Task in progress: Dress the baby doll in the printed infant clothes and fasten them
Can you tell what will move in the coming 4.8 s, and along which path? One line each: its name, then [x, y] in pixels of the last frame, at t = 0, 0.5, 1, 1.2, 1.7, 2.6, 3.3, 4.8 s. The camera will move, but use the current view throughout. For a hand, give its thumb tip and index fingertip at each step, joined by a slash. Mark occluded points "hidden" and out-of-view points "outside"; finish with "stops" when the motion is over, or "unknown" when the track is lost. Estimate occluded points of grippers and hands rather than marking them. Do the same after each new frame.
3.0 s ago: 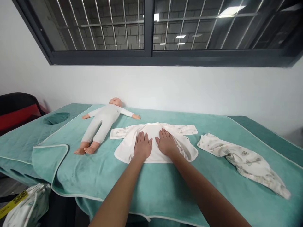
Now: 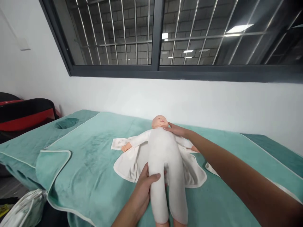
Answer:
baby doll with white cloth body: [163, 152] [161, 152] [161, 152] [161, 152] [159, 152] [157, 151] [158, 155] [161, 150]
left hand: [161, 174]/[158, 161] [112, 160]/[113, 153] unknown
right hand: [163, 128]/[163, 123] [167, 127]/[169, 123] [148, 140]/[146, 136] [138, 145]/[137, 141] [135, 143]/[135, 140] [135, 140]/[135, 139] [137, 141]/[139, 140] [168, 139]/[170, 139]

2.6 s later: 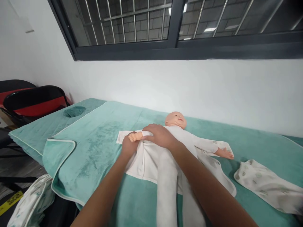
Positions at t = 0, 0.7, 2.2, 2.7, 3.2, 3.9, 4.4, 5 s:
printed long-sleeved baby shirt: [173, 158] [173, 159] [172, 157] [172, 157] [170, 153] [169, 153] [173, 157] [182, 162]
left hand: [140, 138]/[141, 139] [145, 136]/[144, 140] [150, 141]/[147, 146] [163, 125]/[159, 134] [174, 143]/[176, 149] [167, 160]/[166, 163] [185, 134]/[187, 135] [197, 134]/[201, 133]
right hand: [142, 136]/[143, 135] [145, 137]/[148, 136] [185, 139]/[185, 138] [181, 142]/[179, 140] [179, 140]/[176, 137] [178, 140]/[175, 137] [178, 142]/[175, 135] [185, 149]/[178, 144]

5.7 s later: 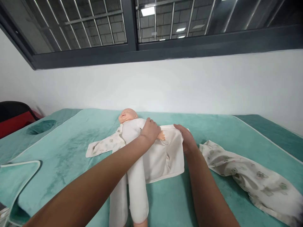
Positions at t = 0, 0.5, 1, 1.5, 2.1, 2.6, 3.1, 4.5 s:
baby doll with white cloth body: [133, 146] [139, 151] [135, 154] stops
printed long-sleeved baby shirt: [151, 153] [145, 148] [134, 147] [135, 146] [132, 147] [132, 147] [136, 149] [110, 154]
printed baby pants: [252, 175] [252, 175] [252, 175] [252, 175] [252, 175] [252, 175] [252, 175] [211, 193]
left hand: [155, 132]/[156, 132] [151, 125]/[153, 119] [148, 120]/[148, 124] [137, 125]/[137, 119] [133, 123]/[130, 129] [134, 126]/[127, 131] [131, 128]/[130, 132] [120, 192]/[123, 193]
right hand: [175, 125]/[177, 131] [154, 138]/[153, 129] [144, 148]/[140, 139] [141, 168]/[133, 156] [146, 170]/[148, 169] [149, 165]/[151, 165] [159, 137]/[162, 145] [227, 179]/[227, 176]

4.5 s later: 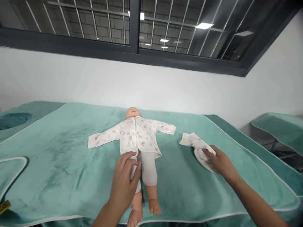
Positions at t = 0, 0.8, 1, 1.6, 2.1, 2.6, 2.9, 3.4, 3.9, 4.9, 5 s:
printed baby pants: [200, 150] [128, 167] [120, 174] [127, 203] [125, 179] [136, 177] [129, 180] [128, 181] [134, 198] [156, 226] [156, 222]
left hand: [137, 166]/[139, 167] [120, 154]/[119, 145] [117, 150]/[116, 138] [137, 153]/[133, 143] [114, 126]/[116, 127] [146, 144]/[143, 133] [128, 133]/[129, 128] [131, 140]/[133, 131] [142, 174]/[144, 152] [150, 210]/[160, 196] [151, 204]/[156, 193]
right hand: [203, 150]/[202, 150] [156, 142]/[156, 140] [147, 164]/[137, 166] [128, 114]/[136, 125] [138, 133]/[140, 161] [133, 119]/[137, 129] [135, 163]/[134, 159] [137, 151]/[129, 150] [149, 140]/[135, 142] [161, 213]/[151, 200] [160, 208]/[153, 192]

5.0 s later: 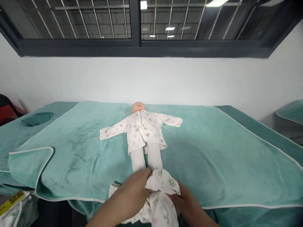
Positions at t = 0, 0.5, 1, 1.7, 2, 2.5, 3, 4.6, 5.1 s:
printed baby pants: [157, 199] [154, 179] [149, 166] [138, 168] [136, 170] [139, 171] [143, 172] [147, 191] [146, 193]
left hand: [156, 188]/[161, 179] [146, 167]/[155, 163] [153, 148]/[152, 146] [131, 144]/[130, 148] [136, 133]/[135, 138] [142, 145]/[143, 146] [145, 150]/[148, 146] unknown
right hand: [165, 193]/[159, 179] [166, 166]/[166, 164] [164, 148]/[166, 148] [165, 151]/[165, 149] [138, 151]/[141, 145] [141, 146]/[143, 146] [142, 139]/[140, 139] [143, 173]/[146, 169] [145, 173]/[148, 169]

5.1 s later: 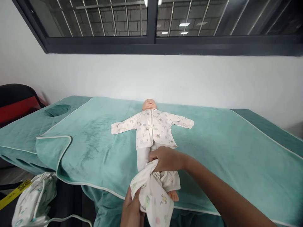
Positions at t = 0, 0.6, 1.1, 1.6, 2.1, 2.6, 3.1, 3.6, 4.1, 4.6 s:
printed baby pants: [155, 189] [152, 169] [152, 160] [153, 162] [153, 162] [153, 162] [154, 168] [155, 162] [156, 147] [156, 150]
left hand: [145, 183]/[142, 175] [142, 145]/[140, 151] [140, 132]/[138, 138] [152, 136]/[150, 132] [140, 125]/[138, 130] [129, 133]/[127, 135] [146, 156]/[145, 155] [145, 145]/[141, 150] [142, 118]/[140, 122] [141, 122]/[140, 129]
right hand: [155, 170]/[158, 166] [154, 157]/[154, 156] [159, 150]/[158, 147] [160, 141]/[160, 136] [176, 128]/[177, 132] [184, 138]/[184, 137] [163, 160]/[169, 160] [170, 137]/[166, 125] [166, 119]/[162, 118] [165, 123]/[167, 128]

